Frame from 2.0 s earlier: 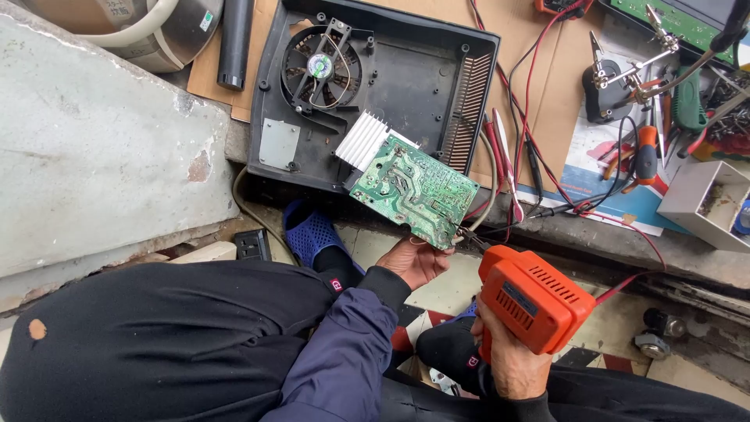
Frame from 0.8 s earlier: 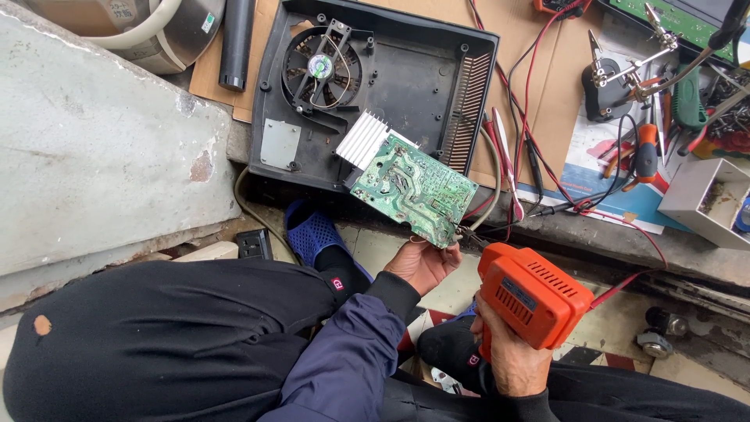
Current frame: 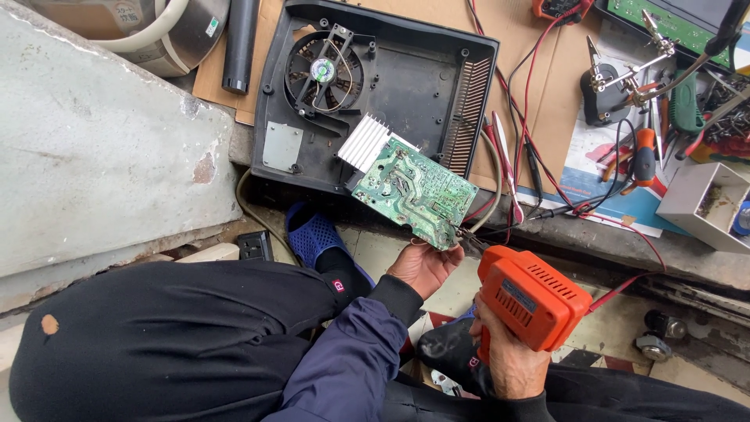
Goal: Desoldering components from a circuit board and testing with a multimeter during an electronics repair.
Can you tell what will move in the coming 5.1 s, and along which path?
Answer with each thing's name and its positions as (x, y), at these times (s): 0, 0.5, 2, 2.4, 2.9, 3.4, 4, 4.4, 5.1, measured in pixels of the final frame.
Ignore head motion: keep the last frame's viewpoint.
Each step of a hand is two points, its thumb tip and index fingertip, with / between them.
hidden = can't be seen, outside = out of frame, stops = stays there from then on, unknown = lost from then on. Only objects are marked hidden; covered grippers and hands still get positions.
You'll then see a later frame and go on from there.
orange soldering gun: (530, 298) (532, 301) (634, 373) (656, 417) (619, 394) (576, 331) (575, 315) stops
small black capacitor: hidden hidden (483, 301) (481, 316) (470, 304) (460, 287) (461, 274) (464, 272) (468, 273)
left hand: (435, 235)/(445, 230) (434, 235)/(446, 229) (468, 308)/(476, 292) (470, 328)/(477, 305) (455, 311)/(459, 297) (448, 293)/(449, 280) (449, 273)/(463, 261) (457, 278)/(468, 252) (462, 281)/(471, 251)
right hand: (482, 304)/(490, 295) (486, 305)/(492, 295) (547, 326)/(553, 315) (556, 346)/(562, 328) (539, 334)/(545, 318) (518, 311)/(528, 295) (513, 306)/(517, 292) stops

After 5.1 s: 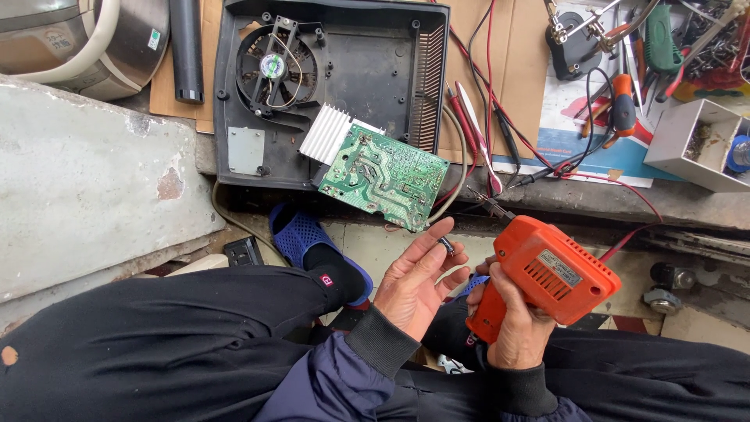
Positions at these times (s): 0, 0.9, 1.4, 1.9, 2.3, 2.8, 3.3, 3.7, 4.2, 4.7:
orange soldering gun: (548, 272) outside (578, 333) hidden hidden hidden (607, 321) stops
small black capacitor: (446, 245) (461, 241) (316, 222) (279, 103) hidden outside outside outside outside outside
black multimeter probe: (507, 138) (507, 138) (507, 138) (507, 138) (507, 138) (507, 138) (507, 138) (515, 123) outside (599, 133)
left hand: (440, 254)/(448, 223) (453, 254)/(459, 230) (302, 231)/(299, 206) unknown
right hand: (499, 271)/(502, 257) outside (577, 331)/(584, 321) (543, 279)/(545, 279) (549, 226)/(552, 213) (484, 123)/(480, 117) (578, 155)/(576, 147) (520, 148)/(529, 129) outside (581, 142)/(578, 134)

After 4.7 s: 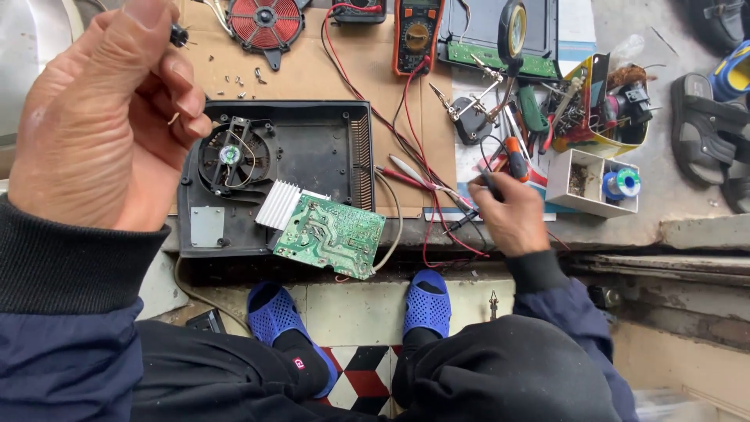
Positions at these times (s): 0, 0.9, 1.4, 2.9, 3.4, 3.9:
small black capacitor: (178, 35) (188, 59) (317, 219) (320, 210) (317, 206) (314, 204)
black multimeter probe: (491, 184) (509, 150) (446, 252) hidden hidden hidden
red multimeter probe: (403, 178) (495, 140) (430, 243) hidden hidden hidden
left hand: (145, 15)/(156, 37) (141, 33)/(168, 18) (312, 234)/(314, 210) (310, 221)/(308, 206) (307, 220)/(305, 204) (303, 222)/(304, 206)
right hand: (476, 191)/(474, 186) (492, 164)/(497, 149) (426, 274)/(431, 229) outside unknown

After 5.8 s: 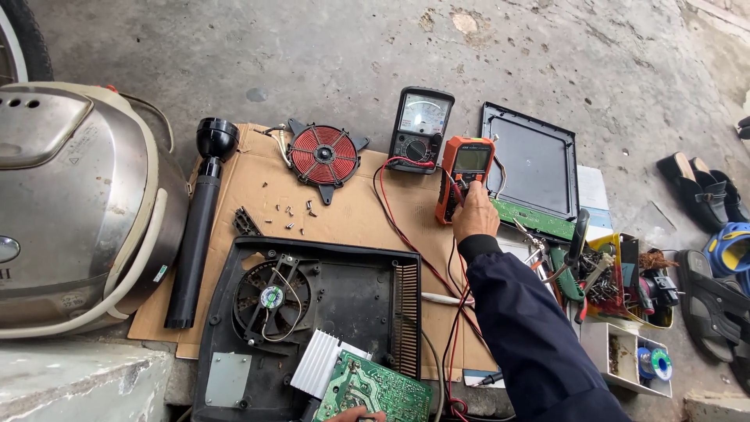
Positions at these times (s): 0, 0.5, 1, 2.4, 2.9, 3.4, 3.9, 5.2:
small black capacitor: hidden hidden (369, 412) hidden hidden hidden hidden outside
orange digital multimeter: (465, 176) (465, 175) (472, 180) (469, 180) (456, 194) (462, 190) (466, 189) outside
black multimeter probe: (462, 190) (463, 186) (475, 192) (512, 418) (497, 255) (465, 216) (468, 223) outside
red multimeter probe: (457, 195) (457, 189) (467, 198) (500, 412) (488, 251) (459, 218) (461, 225) outside
right hand: (464, 206)/(470, 194) (464, 204)/(470, 193) (468, 203)/(478, 190) (483, 409)/(479, 412) (477, 240)/(474, 255) (448, 214)/(460, 216) (449, 216)/(459, 218) outside

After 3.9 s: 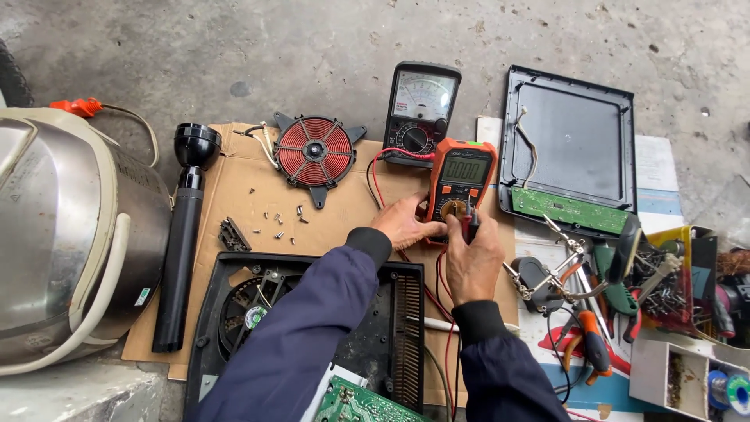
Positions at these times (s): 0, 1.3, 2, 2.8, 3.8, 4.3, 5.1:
orange digital multimeter: (461, 188) (450, 211) stops
black multimeter probe: (473, 223) outside outside outside outside outside outside
red multimeter probe: (465, 225) outside outside outside outside outside outside
left hand: (447, 230)/(432, 199) outside outside outside outside outside outside
right hand: (450, 215)/(463, 217) outside outside outside outside outside outside

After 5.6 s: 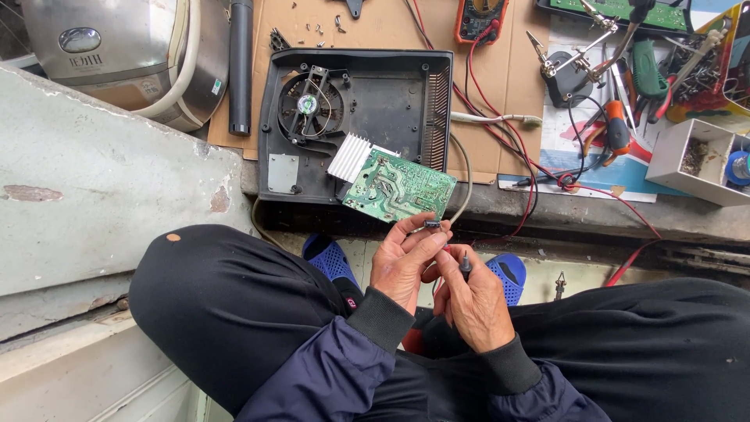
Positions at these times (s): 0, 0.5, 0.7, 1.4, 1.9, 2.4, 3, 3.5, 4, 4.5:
small black capacitor: (432, 225) (429, 226) (427, 225) (435, 230) (441, 233) (440, 234) (435, 252) (431, 252) (431, 251) (437, 250)
red multimeter probe: (445, 250) (442, 249) (440, 250) (438, 277) (440, 280) (435, 280) hidden hidden hidden hidden
left hand: (437, 244)/(429, 218) (433, 240)/(424, 219) (431, 239)/(425, 220) (442, 241)/(431, 223) (448, 245)/(436, 221) (446, 245)/(435, 223) (435, 265)/(430, 243) stops
right hand: (443, 256)/(433, 260) (437, 258)/(431, 263) (438, 261)/(430, 258) (473, 244)/(463, 223) (466, 242)/(456, 232) (464, 247)/(453, 237) (454, 265)/(448, 255) stops

